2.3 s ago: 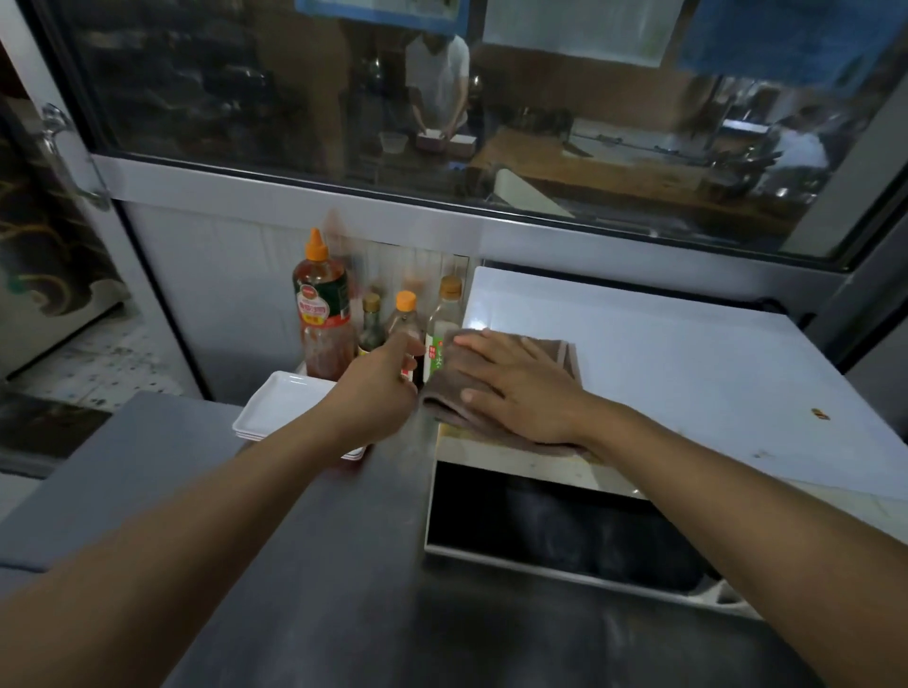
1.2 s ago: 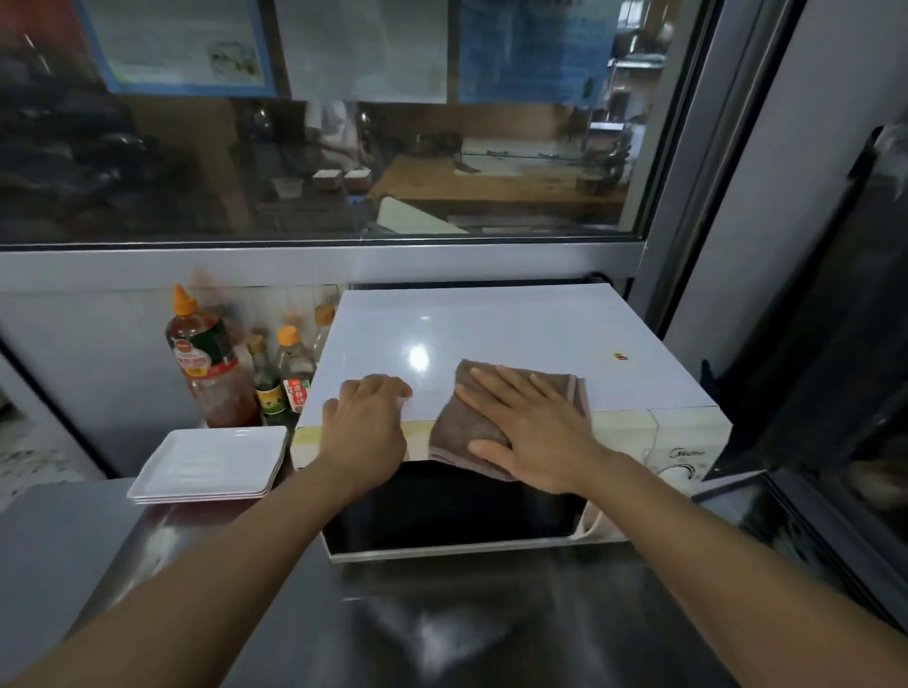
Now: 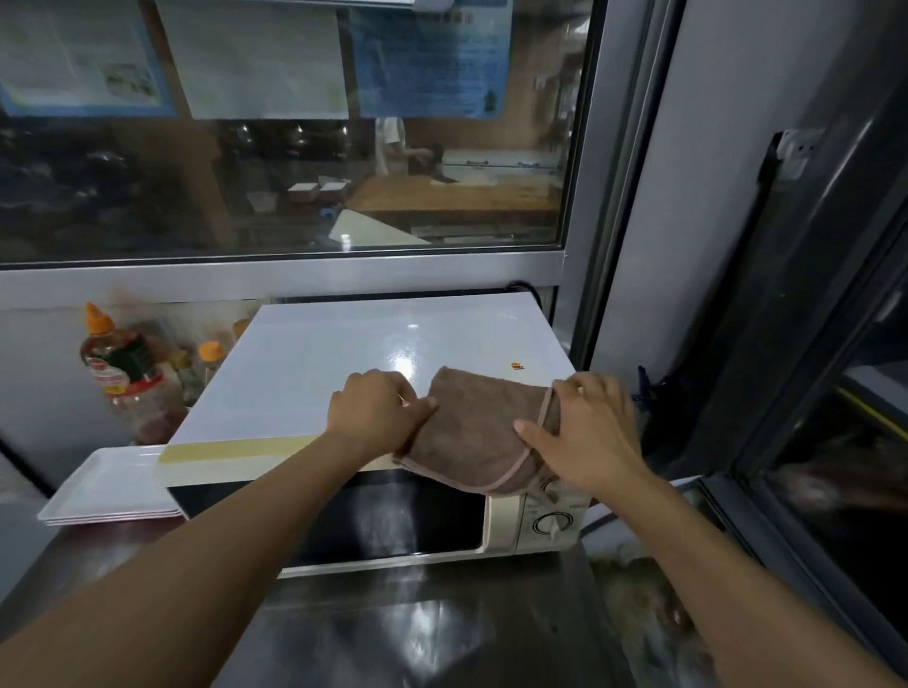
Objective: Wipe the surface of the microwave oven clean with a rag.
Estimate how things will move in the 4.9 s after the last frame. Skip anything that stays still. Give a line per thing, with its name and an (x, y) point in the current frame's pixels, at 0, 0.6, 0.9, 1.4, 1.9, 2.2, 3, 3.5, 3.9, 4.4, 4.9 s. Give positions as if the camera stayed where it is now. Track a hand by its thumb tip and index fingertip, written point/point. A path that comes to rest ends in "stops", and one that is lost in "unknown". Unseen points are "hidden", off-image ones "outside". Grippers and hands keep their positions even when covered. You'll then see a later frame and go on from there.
brown cleaning rag: (475, 430) (472, 414) (501, 402) (576, 371) (539, 374) (536, 359) (516, 323) (477, 308) (479, 304) (396, 314) (408, 313)
left hand: (433, 396)/(418, 408) (428, 379)/(439, 350) (447, 387)/(453, 364) (546, 374)/(530, 365) (475, 355)/(482, 337) (467, 348)/(471, 328) (429, 321)/(434, 307) (429, 319)/(433, 303) (349, 327)/(348, 315) (343, 330)/(338, 314) (272, 349)/(276, 330)
right hand: (511, 422)/(545, 382) (524, 407)/(553, 350) (572, 374)/(564, 342) (594, 328)/(599, 309) (517, 368)/(556, 346) (528, 341)/(557, 329) (512, 310)/(526, 300) (463, 313)/(476, 286) (471, 300)/(481, 283) (396, 310)/(397, 293) (398, 313)/(405, 293)

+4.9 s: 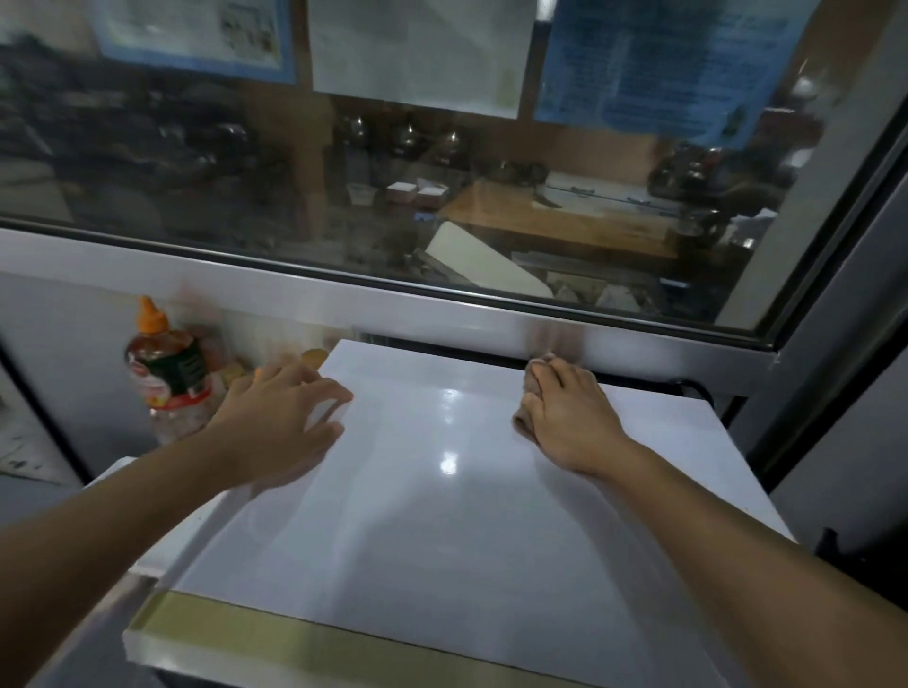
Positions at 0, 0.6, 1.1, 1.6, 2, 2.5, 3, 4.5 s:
brown cleaning rag: (533, 397) (467, 382) (322, 354) (281, 478) (308, 439) (382, 385) (452, 398) (678, 478)
left hand: (346, 416)/(356, 385) (317, 438)/(325, 393) (296, 454)/(291, 407) (249, 482)/(199, 454) (247, 492)/(268, 436) (296, 475)/(315, 454) (346, 472)/(355, 437) (600, 536)/(609, 497)
right hand: (522, 396)/(531, 366) (463, 375)/(460, 349) (323, 353)/(320, 358) (265, 446)/(241, 452) (325, 455)/(282, 428) (392, 409)/(365, 379) (459, 412)/(437, 370) (694, 481)/(665, 438)

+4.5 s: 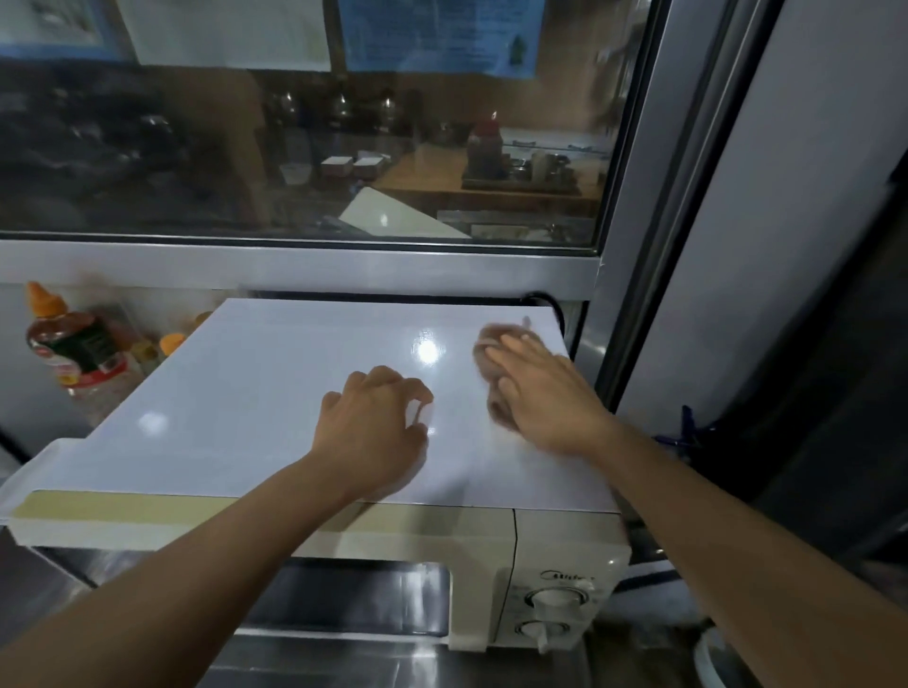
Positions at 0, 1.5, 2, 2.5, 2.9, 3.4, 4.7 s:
brown cleaning rag: (499, 366) (443, 455) (285, 444) (217, 430) (277, 364) (198, 378) (56, 484)
left hand: (416, 412)/(431, 385) (275, 453)/(303, 426) (197, 446)/(217, 415) (111, 464)/(138, 423) (90, 470)/(109, 431) (63, 488)/(82, 449) outside
right hand: (506, 364)/(493, 337) (438, 480)/(421, 417) (275, 472)/(279, 416) (205, 451)/(206, 410) (267, 376)/(270, 347) (187, 387)/(180, 357) (48, 543)/(44, 487)

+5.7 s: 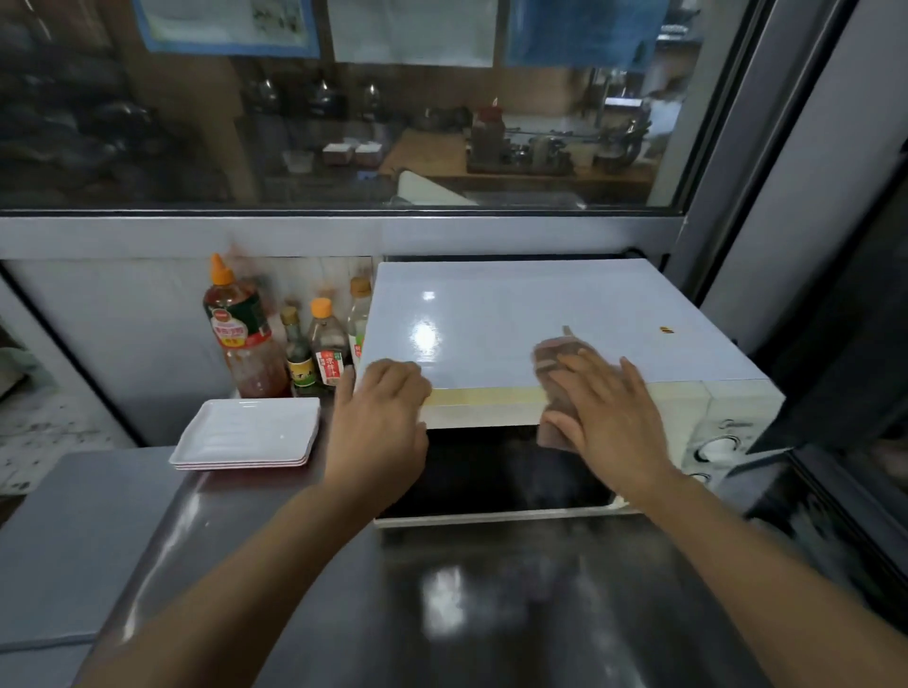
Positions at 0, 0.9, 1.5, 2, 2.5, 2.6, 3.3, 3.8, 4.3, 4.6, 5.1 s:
brown cleaning rag: (559, 383) (710, 380) (768, 407) (749, 416) (752, 382) (727, 386) (802, 462) (718, 428) (737, 454) (742, 451) (722, 479)
left hand: (409, 424)/(423, 393) (604, 415)/(623, 383) (632, 413)/(628, 391) (623, 420)/(627, 389) (628, 424)/(628, 386) (629, 426)/(627, 387) (611, 415)/(624, 386) (613, 405)/(623, 388) (616, 406)/(624, 389) stops
right hand: (553, 418)/(556, 374) (700, 405)/(714, 369) (779, 393)/(769, 365) (763, 411)/(762, 376) (720, 406)/(735, 365) (686, 418)/(703, 370) (823, 455)/(826, 446) (683, 440)/(699, 436) (741, 429)/(761, 446) (751, 428)/(770, 440) (733, 453)/(752, 468)

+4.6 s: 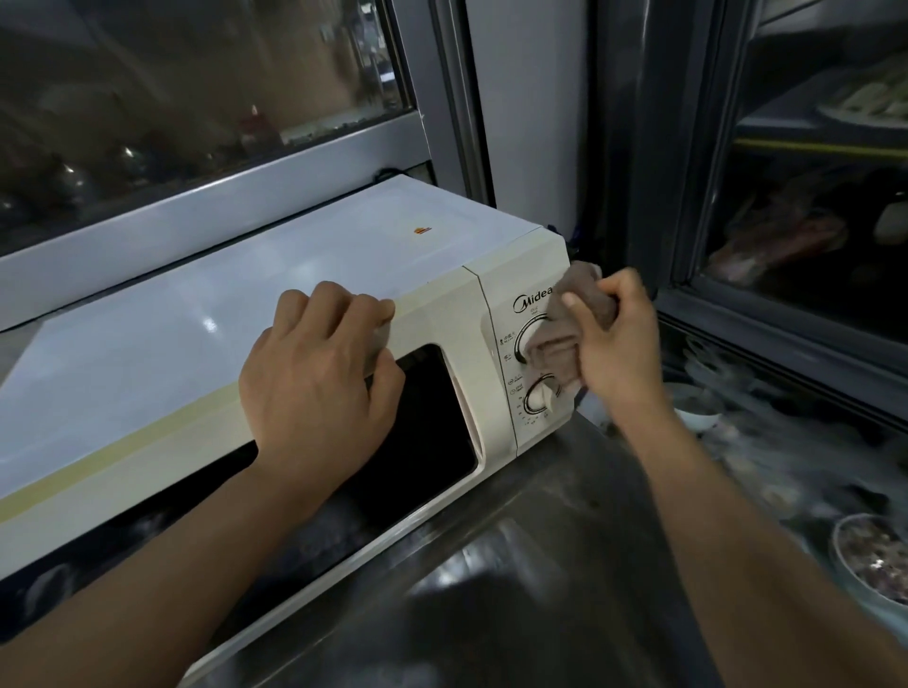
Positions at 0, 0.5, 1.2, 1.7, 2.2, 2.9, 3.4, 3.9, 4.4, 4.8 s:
brown cleaning rag: (565, 326) (567, 370) (536, 384) (549, 374) (570, 367) (498, 328) (460, 348) (476, 388) (493, 420) (531, 389)
right hand: (560, 295)/(582, 297) (565, 334)/(586, 340) (523, 408)/(526, 385) (530, 392)/(541, 377) (566, 354)/(577, 349) (487, 339)/(499, 322) (442, 366)/(466, 336) (457, 381)/(484, 361) (497, 417)/(509, 388) (534, 377)/(545, 364)

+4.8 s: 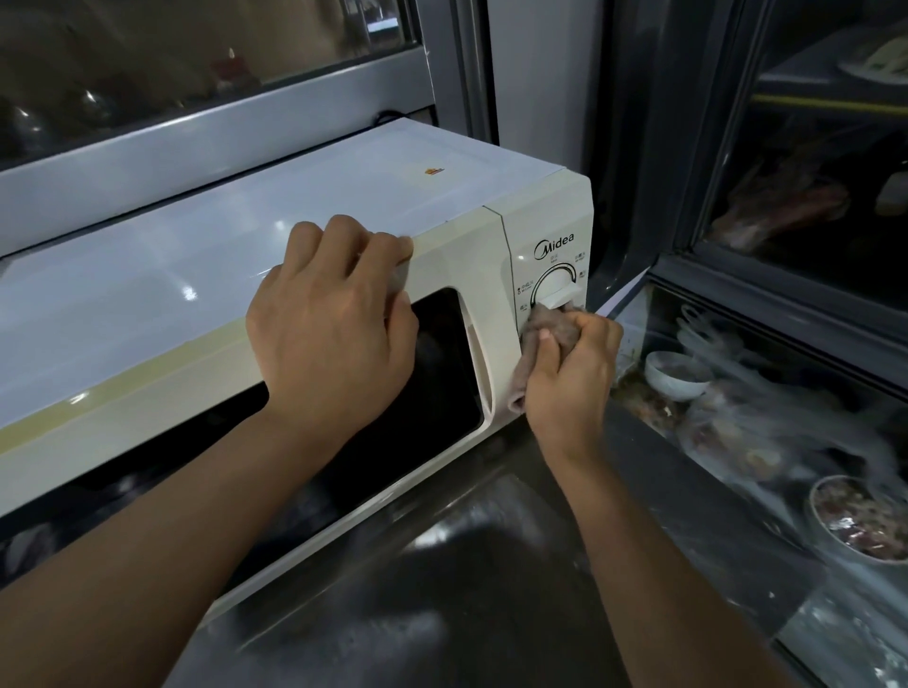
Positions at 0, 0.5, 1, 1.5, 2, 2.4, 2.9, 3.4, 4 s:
brown cleaning rag: (543, 343) (538, 401) (588, 325) (586, 352) (539, 393) (544, 390) (554, 343) (584, 370) (564, 387)
right hand: (547, 331)/(558, 319) (552, 373)/(544, 366) (582, 313)/(594, 303) (569, 342)/(584, 332) (541, 387)/(543, 373) (540, 392)/(550, 385) (547, 344)/(563, 348) (587, 362)/(590, 360) (582, 380)/(583, 377)

